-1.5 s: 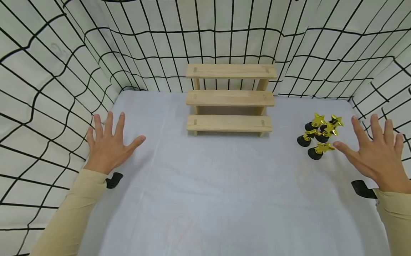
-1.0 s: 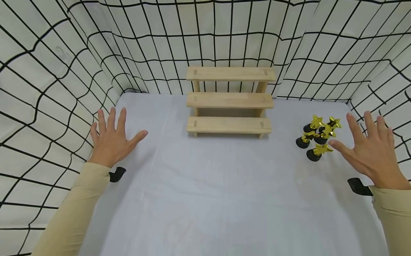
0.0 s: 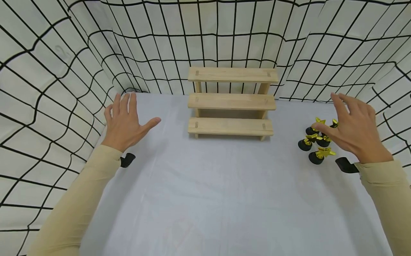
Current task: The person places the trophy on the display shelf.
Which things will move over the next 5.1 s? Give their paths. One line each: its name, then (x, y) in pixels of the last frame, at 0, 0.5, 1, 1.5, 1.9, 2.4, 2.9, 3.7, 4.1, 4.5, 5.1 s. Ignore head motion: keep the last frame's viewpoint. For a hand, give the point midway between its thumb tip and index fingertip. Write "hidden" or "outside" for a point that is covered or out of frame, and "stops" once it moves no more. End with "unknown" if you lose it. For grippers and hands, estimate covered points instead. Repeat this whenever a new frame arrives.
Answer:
left hand: (139, 105) (151, 99) (160, 99) (167, 101) (176, 103) (186, 104) (192, 102) (195, 104) (195, 106) stops
right hand: (313, 108) (300, 104) (291, 103) unknown

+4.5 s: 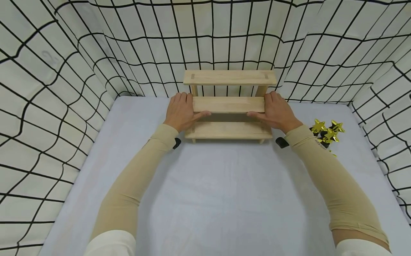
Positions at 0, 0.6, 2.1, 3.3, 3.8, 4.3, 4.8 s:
three-tier wooden display shelf: (229, 105) (229, 107) (229, 126) (229, 142) stops
left hand: (192, 110) (191, 112) (189, 129) (185, 145) stops
right hand: (250, 109) (250, 112) (253, 131) (254, 149) (256, 148) (296, 133) (333, 140)

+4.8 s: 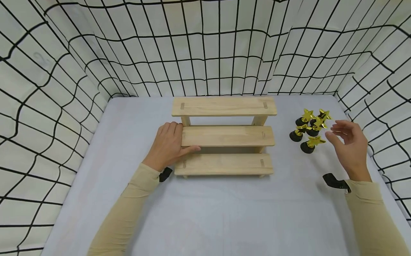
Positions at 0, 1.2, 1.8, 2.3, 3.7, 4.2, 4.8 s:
gold star trophy with black base: (311, 144) (311, 145) (310, 146) (310, 145) (309, 145) (311, 142) (312, 135)
right hand: (320, 127) (304, 144) (302, 146) (300, 147) (300, 145) (302, 143) (304, 138)

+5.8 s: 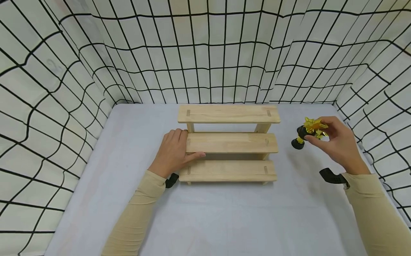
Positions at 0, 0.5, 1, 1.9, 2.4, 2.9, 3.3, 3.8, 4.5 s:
gold star trophy with black base: (309, 128) (306, 124) (303, 124) (291, 132) (281, 140) (266, 146) (256, 149) (246, 152) (234, 159)
right hand: (302, 132) (299, 127) (295, 128) (284, 138) (273, 145) (258, 151) (249, 153) (239, 156) (225, 162)

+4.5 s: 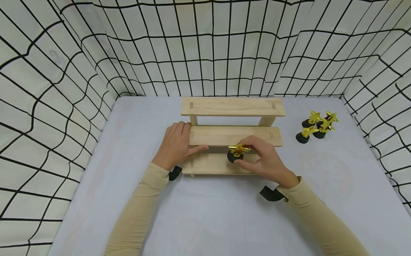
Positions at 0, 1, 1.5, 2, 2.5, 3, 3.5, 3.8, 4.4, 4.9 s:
gold star trophy with black base: (237, 153) (219, 161) (213, 163) (208, 164) (205, 162) stops
right hand: (229, 156) (211, 163) (204, 165) (199, 166) (197, 164) (195, 163) (195, 163) (195, 162) (211, 162) (237, 153)

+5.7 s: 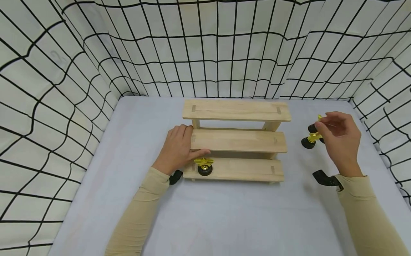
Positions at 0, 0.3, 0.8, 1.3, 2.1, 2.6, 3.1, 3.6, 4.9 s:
right hand: (312, 120) (321, 119) (330, 124) (331, 128) (331, 132) (325, 132) (322, 133) (320, 132) (322, 135)

